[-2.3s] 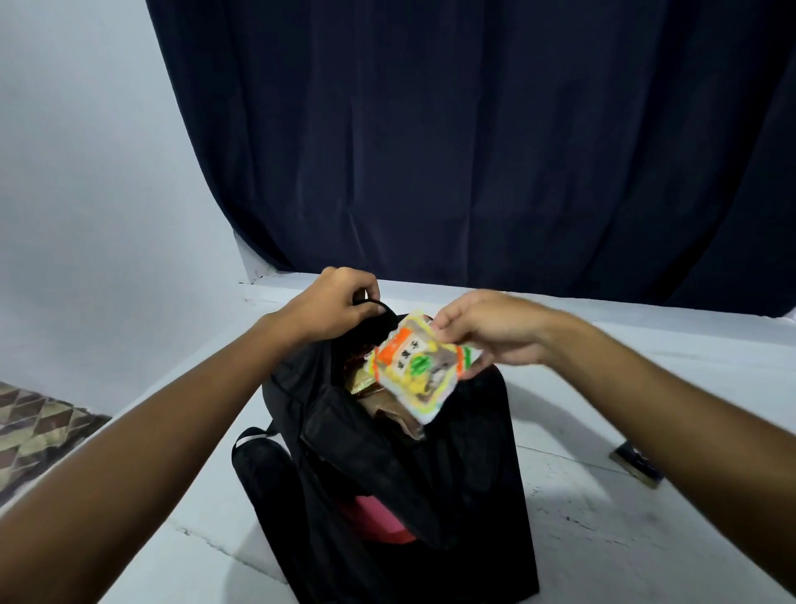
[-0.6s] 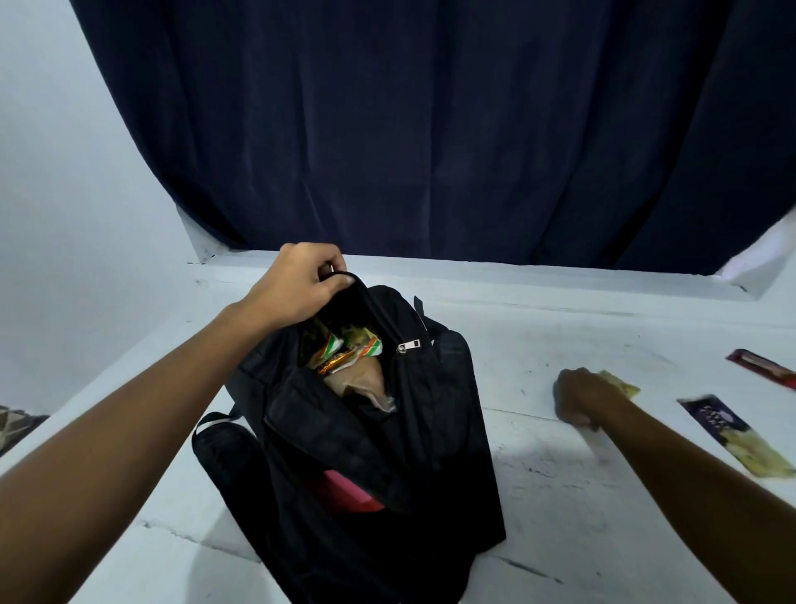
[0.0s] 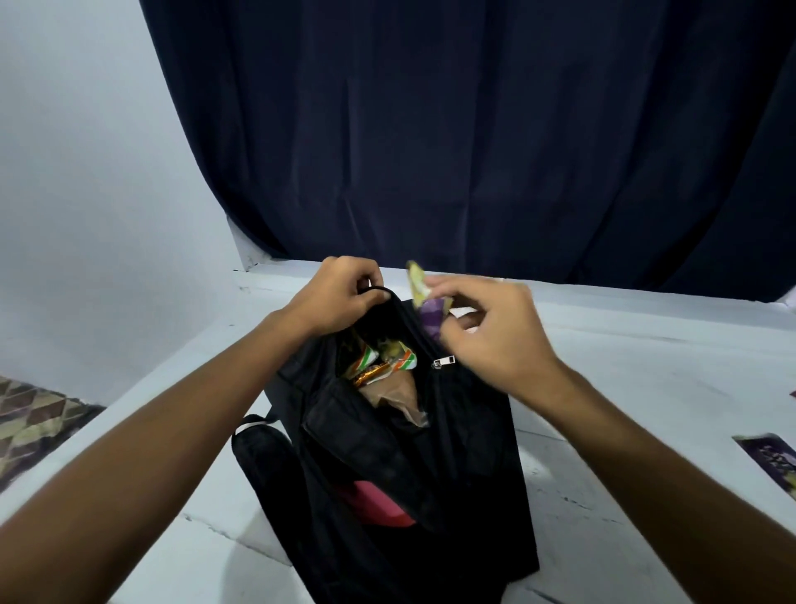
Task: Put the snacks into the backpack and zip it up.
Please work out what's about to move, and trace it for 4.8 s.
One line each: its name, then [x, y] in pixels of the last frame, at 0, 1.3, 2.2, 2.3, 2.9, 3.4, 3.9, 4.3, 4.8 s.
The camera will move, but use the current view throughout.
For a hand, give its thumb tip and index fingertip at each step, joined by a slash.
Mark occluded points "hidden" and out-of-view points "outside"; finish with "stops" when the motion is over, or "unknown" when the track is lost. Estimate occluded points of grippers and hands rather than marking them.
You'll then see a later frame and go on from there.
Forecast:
black backpack: [398, 461] [395, 467] [593, 462] [612, 463] [646, 469] [641, 480] [631, 448] [659, 426] [679, 413]
purple and yellow snack packet: [428, 303] [658, 375] stops
purple and yellow snack packet: [774, 461] [774, 461] [774, 461] [774, 460] [777, 458] outside [604, 322] [635, 328] [635, 328]
red snack bar: outside outside outside outside outside outside outside outside [791, 388]
left hand: [385, 294]/[376, 295] [297, 382]/[292, 397] [533, 368]/[494, 354] [553, 369]/[509, 355] [602, 437]/[643, 416] [605, 343]/[685, 322] [591, 268]/[674, 269] [599, 271]/[686, 277] [608, 279]/[709, 281]
right hand: [440, 313]/[421, 303] [442, 354]/[450, 369] [684, 387]/[680, 399] [711, 391]/[710, 417] [795, 479]/[788, 476] outside [636, 339]/[625, 325] outside/[777, 322] outside

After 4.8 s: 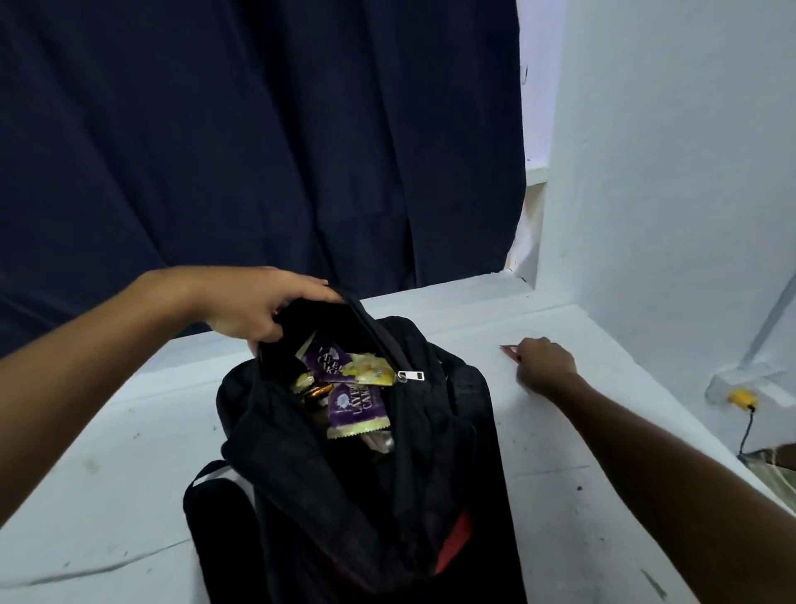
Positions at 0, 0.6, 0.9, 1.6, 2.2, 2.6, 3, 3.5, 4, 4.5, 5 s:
black backpack: [367, 467] [372, 478] [366, 500] [353, 555] [359, 540] [385, 544] [376, 543] [378, 540] [392, 519] [390, 543] [364, 501]
red snack bar: [514, 352] [316, 378] [335, 414] [376, 487] hidden hidden hidden hidden hidden hidden hidden
left hand: [282, 332]/[354, 316] [265, 333]/[350, 313] [262, 352]/[340, 323] [279, 504]/[347, 448] [295, 497]/[331, 464] [355, 495]/[352, 476] [449, 476]/[431, 474] [444, 475]/[440, 487] [301, 556]/[298, 560] [359, 498]/[362, 446] [459, 467]/[481, 414]
right hand: [527, 360]/[523, 354] [348, 367]/[344, 371] [334, 403]/[330, 382] [387, 522]/[384, 418] [387, 453]/[405, 408] [399, 489]/[406, 442] [469, 474]/[470, 480] [468, 471]/[442, 452] [471, 465]/[470, 458] [499, 437]/[476, 403] [508, 448]/[509, 460]

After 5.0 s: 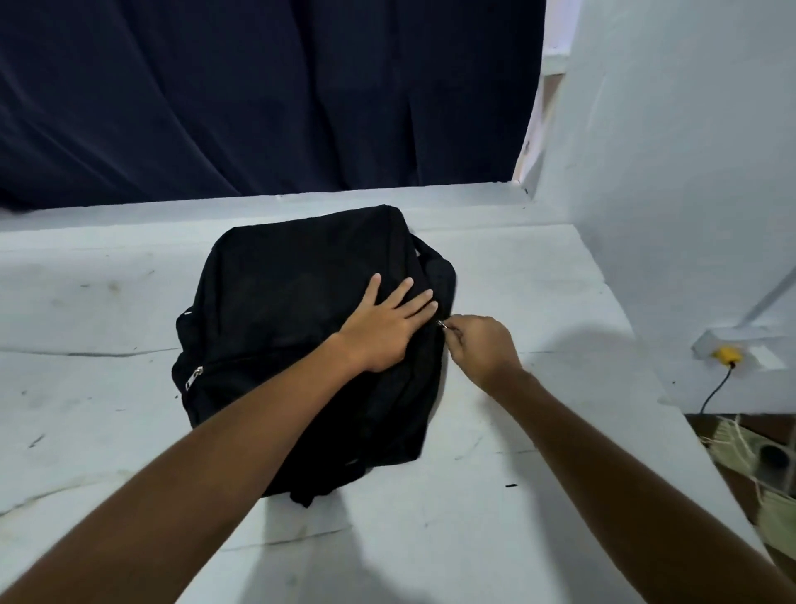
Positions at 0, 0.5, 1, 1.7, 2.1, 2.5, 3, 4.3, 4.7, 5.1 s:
black backpack: [317, 342] [301, 328] [272, 376] [267, 375] [270, 381] [282, 366] [287, 366] [249, 197] [267, 205] [187, 213]
left hand: [402, 335]/[433, 297] [414, 341]/[434, 306] [316, 488]/[281, 522] [298, 525]/[290, 540] [169, 486]/[164, 492] [155, 429]/[148, 431] [160, 387]/[165, 355] [134, 181]/[124, 181] [152, 129]/[146, 110] [190, 213]/[189, 173]
right hand: [448, 327]/[449, 339] [424, 463]/[421, 477] [305, 537]/[311, 547] [319, 479]/[321, 516] [302, 475]/[318, 490] [255, 503]/[256, 491] [258, 528]/[239, 500] [365, 180]/[355, 161] [354, 147]/[350, 136] [242, 144]/[236, 132]

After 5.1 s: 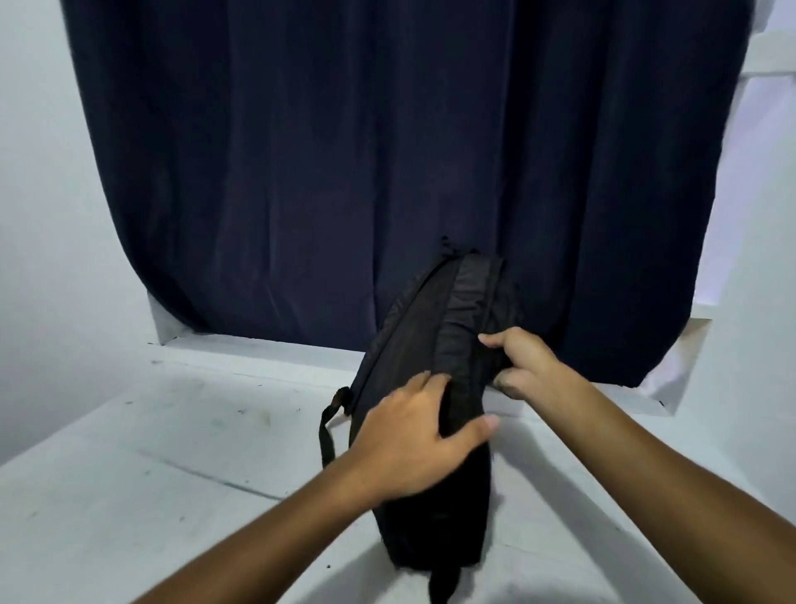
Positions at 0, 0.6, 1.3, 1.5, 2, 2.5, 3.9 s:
black backpack: [435, 399] [323, 366] [344, 353] [346, 355] [375, 365] [389, 332] [387, 343]
left hand: [497, 419]/[456, 372] [275, 403]/[256, 355] [272, 357]/[260, 317] [277, 338]/[279, 335] [296, 337]/[313, 345] [322, 308]/[329, 314] [323, 329]/[328, 346]
right hand: [475, 346]/[467, 336] [439, 330]/[444, 330] [405, 367]/[418, 362] [411, 358]/[423, 358] [462, 356]/[459, 350] [466, 318]/[464, 315] [445, 340]/[450, 361]

